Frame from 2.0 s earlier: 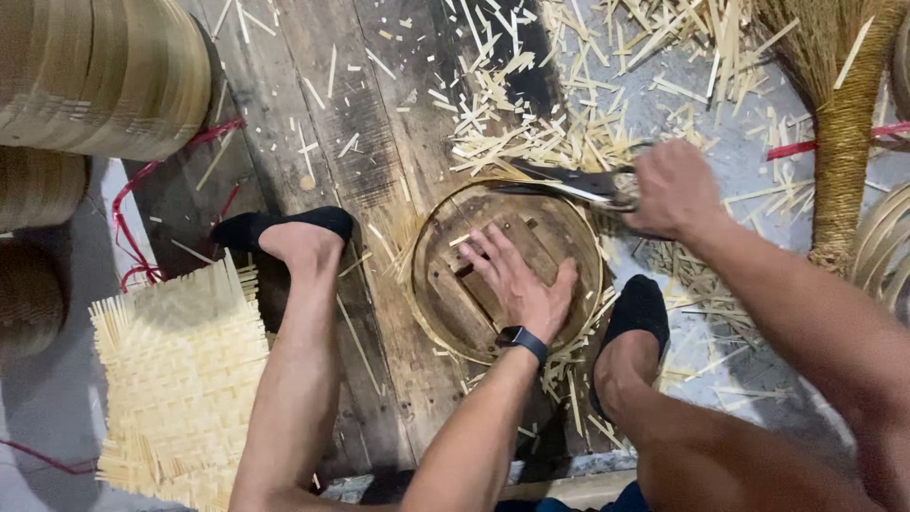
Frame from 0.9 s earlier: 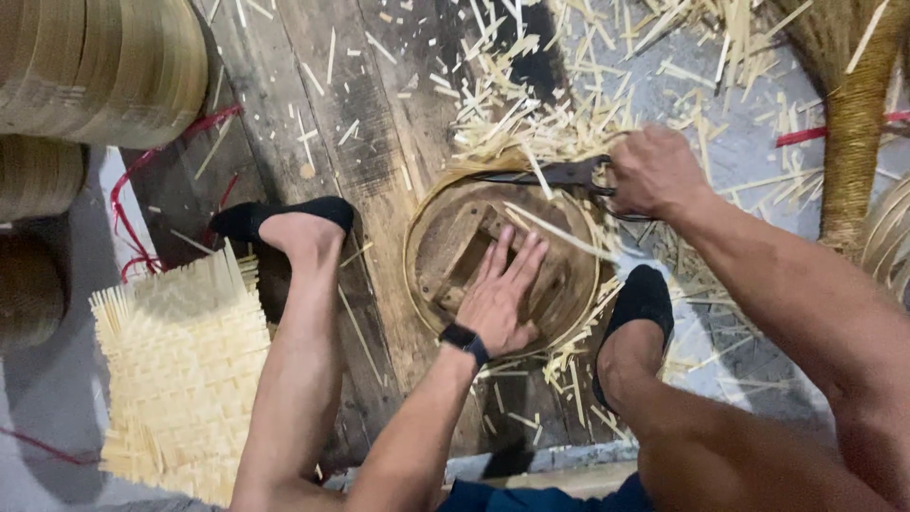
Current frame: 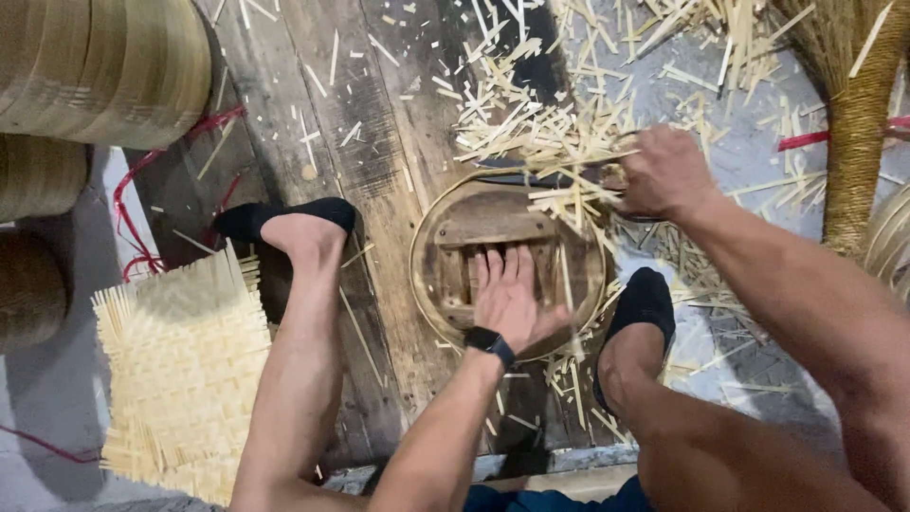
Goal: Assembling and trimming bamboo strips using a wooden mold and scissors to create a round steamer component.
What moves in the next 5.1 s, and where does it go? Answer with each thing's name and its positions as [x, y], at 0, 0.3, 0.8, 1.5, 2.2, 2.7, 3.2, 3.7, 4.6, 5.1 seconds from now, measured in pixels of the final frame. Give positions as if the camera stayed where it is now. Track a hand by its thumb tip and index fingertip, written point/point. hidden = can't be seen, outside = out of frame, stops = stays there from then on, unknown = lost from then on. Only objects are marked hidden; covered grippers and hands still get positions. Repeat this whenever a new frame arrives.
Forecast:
large black scissors: [583, 176] [610, 176] [698, 119] [717, 119] stops
round wooden mold: [509, 263] [510, 264] [510, 262] [515, 252] [515, 252] [515, 252] [515, 252] [491, 238] [783, 207] [561, 206]
round woven bamboo steamer tray: [509, 265] [510, 266] [510, 264] [518, 265] [512, 260] [516, 251] [509, 221] [493, 235] outside hidden
left hand: [566, 310]/[519, 245] [547, 329]/[530, 254] [530, 331]/[537, 262] [559, 180]/[547, 174] [443, 203]/[436, 201] [432, 277]/[431, 280] [490, 316]/[476, 319] [456, 305]/[446, 311] [425, 160]/[442, 147] [303, 340]/[226, 337]
right hand: [626, 184]/[651, 169] [637, 179]/[671, 168] [726, 152]/[759, 158] [604, 240]/[608, 243] [603, 260]/[609, 264] [610, 259]/[615, 250] [606, 254]/[615, 254] [510, 262]/[515, 223] [714, 158]/[663, 138] [642, 173]/[608, 173]

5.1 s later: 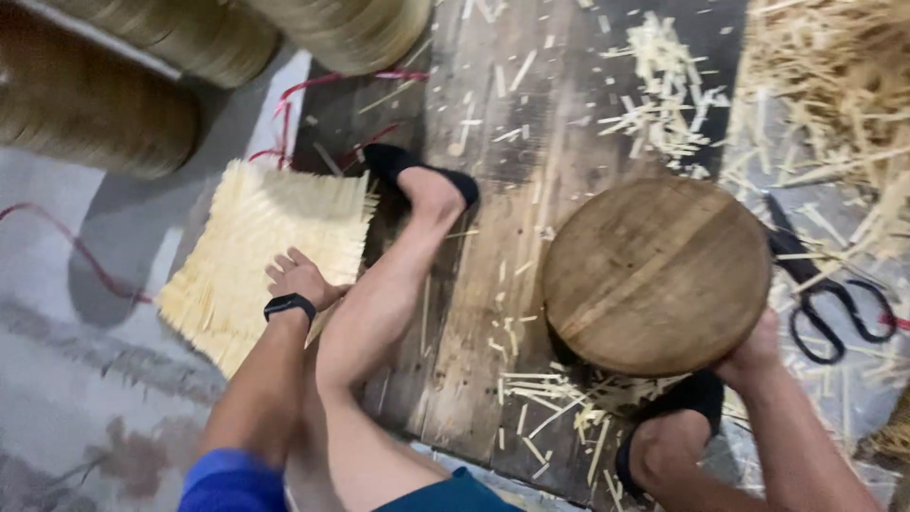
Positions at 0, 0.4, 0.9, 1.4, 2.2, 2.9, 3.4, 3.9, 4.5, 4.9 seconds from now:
round wooden mold: [655, 277] [635, 272] hidden hidden hidden hidden hidden hidden hidden hidden
woven bamboo mat: [270, 259] [209, 197] [619, 282] [611, 271] [614, 261] [600, 261] [603, 252] stops
thin bamboo hoop: hidden hidden hidden hidden hidden hidden outside outside [665, 438] [628, 465]
left hand: [351, 285]/[287, 247] [239, 244]/[243, 231] [554, 393]/[571, 368] [506, 265]/[494, 263] [511, 264]/[495, 253] [498, 259]/[467, 235] [466, 253]/[431, 229] [653, 227]/[668, 184] [593, 297]/[606, 315] [552, 288]/[537, 361]
right hand: [744, 283]/[706, 270] [724, 313]/[691, 302] [704, 318]/[715, 323] [655, 301]/[704, 273] [607, 318]/[618, 270] outside outside outside [620, 352]/[641, 282] [552, 358]/[591, 347]

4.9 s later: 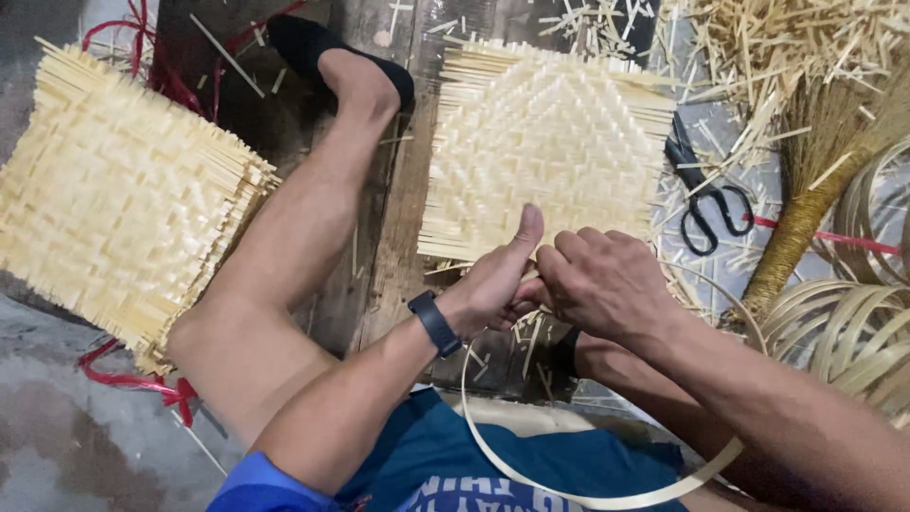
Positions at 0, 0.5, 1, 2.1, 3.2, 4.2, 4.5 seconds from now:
woven bamboo mat: [547, 156] [547, 156] [547, 156] [547, 156] [547, 156] [562, 195] [548, 207]
thin bamboo hoop: [614, 381] [553, 166] [566, 255] [537, 171] [540, 183] [559, 196] [545, 212]
left hand: [526, 212]/[510, 294] [410, 180]/[455, 190] [465, 144]/[457, 178] [434, 176]/[425, 164] [449, 181]/[442, 175] [565, 79]/[545, 103] [548, 100]/[534, 117]
right hand: [523, 289]/[563, 273] [734, 116]/[701, 133] [706, 163]/[718, 217] [643, 173]/[650, 171] [659, 187]/[661, 188] [597, 88]/[600, 98] [626, 93]/[620, 114]

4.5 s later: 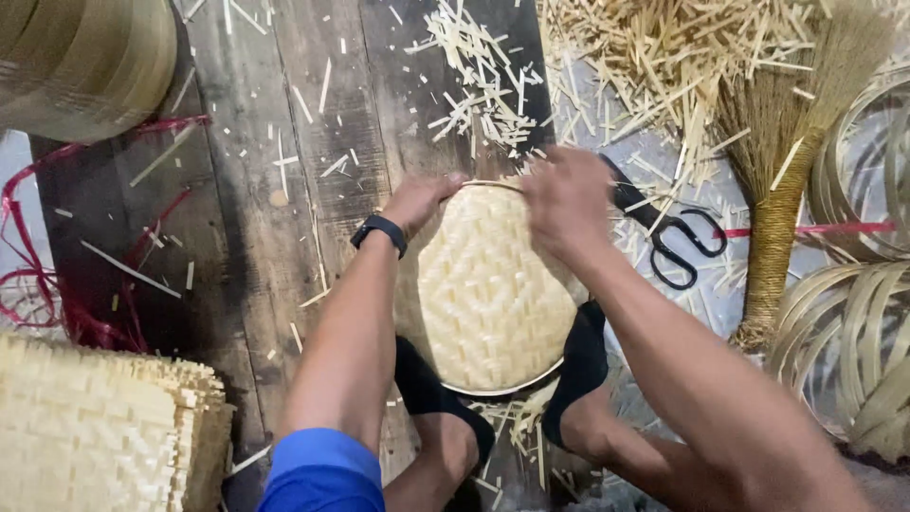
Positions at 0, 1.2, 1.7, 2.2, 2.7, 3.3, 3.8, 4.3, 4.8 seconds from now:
large black scissors: [654, 219] [654, 219] [654, 219] [654, 219] [654, 219] [654, 219] [640, 254] [600, 271] [604, 242]
round wooden mold: hidden hidden hidden [503, 292] [489, 295] [501, 310] [484, 297] [492, 288] [490, 290]
woven bamboo mat: [491, 284] [449, 268] [455, 231] [517, 303] [487, 286] [494, 308] [478, 293] [495, 276] [506, 273]
thin bamboo hoop: [491, 287] [450, 271] [456, 234] [513, 285] [485, 283] [494, 305] [475, 290] [494, 274] [502, 270]
left hand: [459, 170]/[454, 185] [328, 277]/[326, 279] [338, 268]/[345, 267] [279, 295]/[321, 281] [487, 306]/[407, 304] [467, 329]/[446, 276] [533, 326]/[510, 260] [557, 324]/[527, 254] [526, 323]/[533, 260]
right hand: [520, 171]/[527, 183] [574, 168]/[570, 172] [573, 228]/[571, 234] [697, 223]/[627, 229] [516, 284]/[523, 224] [595, 253]/[602, 229] [641, 295]/[652, 271] [606, 309]/[639, 312] [610, 267]/[639, 262]

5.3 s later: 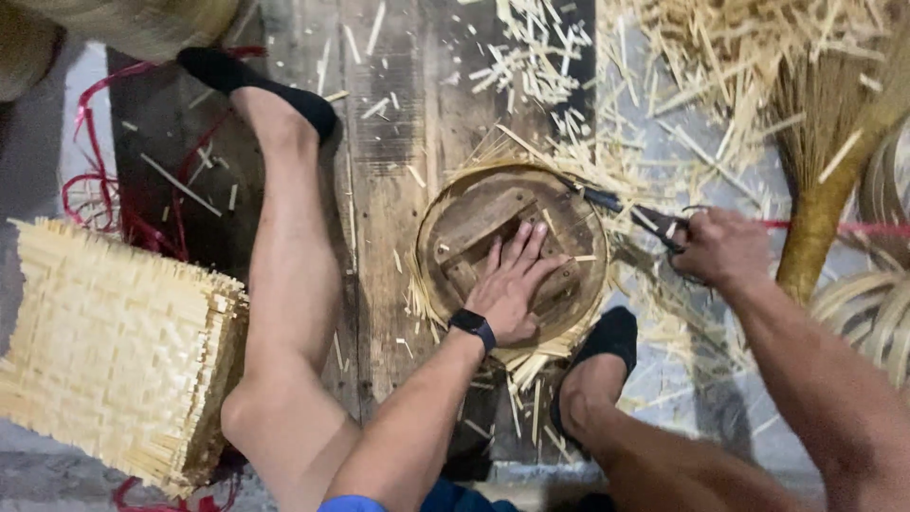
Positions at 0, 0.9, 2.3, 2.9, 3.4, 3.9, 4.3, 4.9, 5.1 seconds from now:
large black scissors: [650, 220] [625, 220] [629, 204] [635, 209] [630, 214] [621, 212] [634, 214] [608, 206] [610, 203]
left hand: [528, 309]/[560, 247] [581, 276]/[516, 230] [515, 316]/[532, 256] [565, 289]/[530, 209] [556, 319]/[563, 230] [583, 265]/[513, 233] [572, 304]/[535, 245] [557, 331]/[545, 260] [540, 335]/[543, 266]
right hand: [674, 240]/[695, 230] [651, 233]/[672, 232] [671, 222]/[685, 219] [653, 230]/[681, 231] [647, 239]/[676, 231] [636, 236]/[674, 226] [657, 233]/[685, 232] [625, 234]/[662, 216] [644, 227]/[664, 222]

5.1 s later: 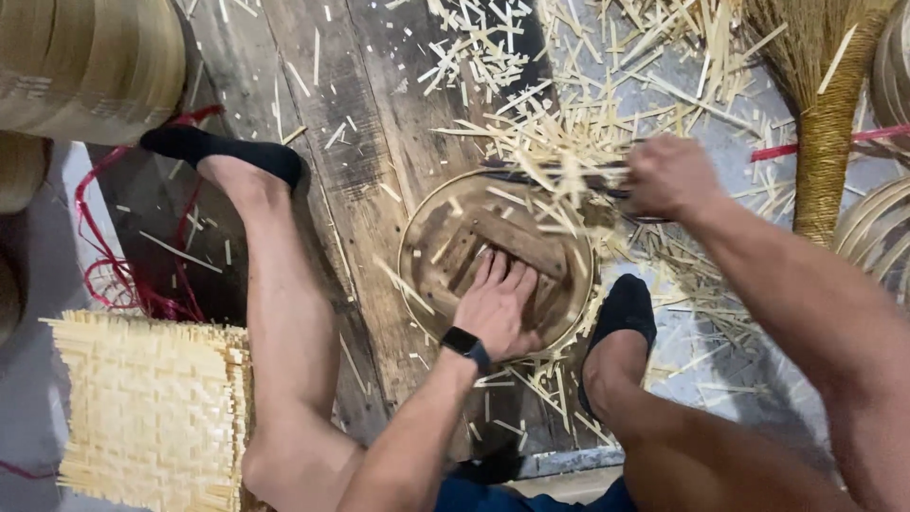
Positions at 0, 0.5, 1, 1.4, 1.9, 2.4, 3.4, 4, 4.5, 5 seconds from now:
large black scissors: [586, 179] [571, 174] [623, 220] [601, 192] [624, 143] [672, 166] stops
round wooden mold: [496, 265] [500, 267] [497, 266] [496, 260] [500, 261] [505, 258] [505, 258] [505, 258] [505, 258] [618, 275]
woven bamboo mat: [496, 266] [501, 268] [497, 267] [495, 263] [499, 264] [508, 279] [499, 263] [500, 239] [500, 240] [422, 261]
thin bamboo hoop: [496, 265] [501, 267] [497, 266] [495, 261] [499, 263] [508, 278] [499, 262] [500, 238] [500, 238] [422, 258]
left hand: [537, 332]/[527, 261] [520, 346]/[533, 283] [561, 286]/[529, 258] [558, 283]/[527, 256] [548, 267]/[522, 260] [525, 185]/[499, 191] [411, 270]/[402, 277] [472, 329]/[477, 332] [469, 313]/[455, 312] [361, 311]/[379, 309]
right hand: [628, 196]/[649, 186] [626, 181]/[640, 173] [627, 248]/[670, 235] [640, 205]/[663, 209] [651, 174]/[677, 179] [582, 245]/[590, 244] [590, 280]/[599, 280] [596, 263]/[603, 266] [494, 292]/[502, 245] [732, 235]/[650, 232]

